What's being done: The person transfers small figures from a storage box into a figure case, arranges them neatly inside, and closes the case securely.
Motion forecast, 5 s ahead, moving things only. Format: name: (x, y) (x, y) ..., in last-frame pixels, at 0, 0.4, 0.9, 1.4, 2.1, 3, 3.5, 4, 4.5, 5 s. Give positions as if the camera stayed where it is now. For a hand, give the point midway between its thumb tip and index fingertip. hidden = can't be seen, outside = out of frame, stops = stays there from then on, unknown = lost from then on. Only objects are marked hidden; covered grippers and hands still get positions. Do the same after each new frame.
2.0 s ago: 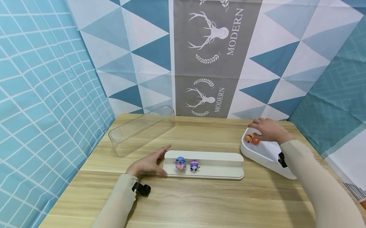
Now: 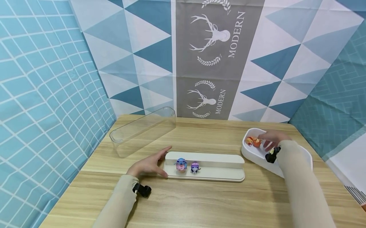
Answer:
orange striped tiger figure: (257, 142) (257, 143) (258, 144) (260, 145) (258, 139) (255, 128) (249, 126) (241, 129) (233, 139) (227, 149)
right hand: (259, 140) (258, 141) (256, 143) (257, 144) (255, 140) (251, 129) (246, 127) (239, 131) (231, 140) (225, 151)

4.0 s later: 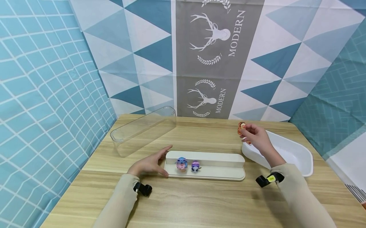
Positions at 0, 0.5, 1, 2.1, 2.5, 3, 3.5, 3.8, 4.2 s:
orange striped tiger figure: (241, 129) (234, 138) (227, 148) (213, 166) stops
right hand: (239, 130) (232, 139) (225, 150) (209, 170) stops

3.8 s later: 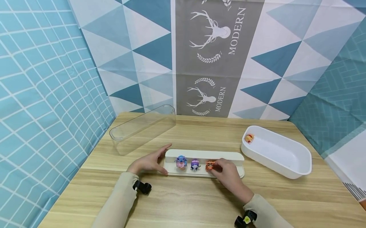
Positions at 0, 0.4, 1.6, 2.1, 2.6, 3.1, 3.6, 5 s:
right hand: (209, 170) (209, 171) (226, 152) (235, 144) (241, 136) (248, 135) (250, 138) (252, 138)

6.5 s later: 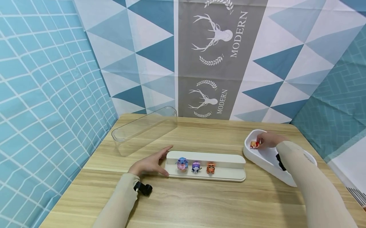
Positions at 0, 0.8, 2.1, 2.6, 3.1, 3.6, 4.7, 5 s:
yellow and red bear figure: (254, 144) (260, 147) (260, 146) (258, 144) (259, 136) (258, 132) (240, 147) (234, 155)
right hand: (257, 148) (259, 145) (260, 146) (258, 143) (258, 136) (257, 131) (239, 147) (232, 156)

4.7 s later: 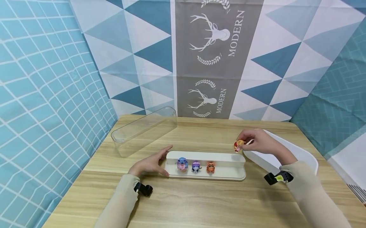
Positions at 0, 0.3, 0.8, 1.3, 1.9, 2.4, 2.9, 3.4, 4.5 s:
yellow and red bear figure: (238, 146) (233, 154) (226, 165) (224, 169) stops
right hand: (238, 146) (231, 155) (225, 166) (223, 170) (221, 170) (222, 168) (229, 164) (236, 160) (240, 165)

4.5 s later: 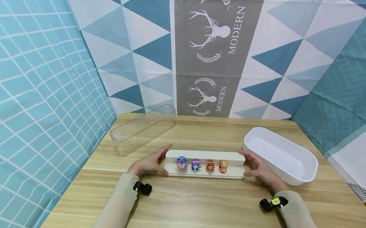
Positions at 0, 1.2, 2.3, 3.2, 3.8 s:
left hand: (166, 160) (162, 151) (109, 129) (113, 138) (116, 138)

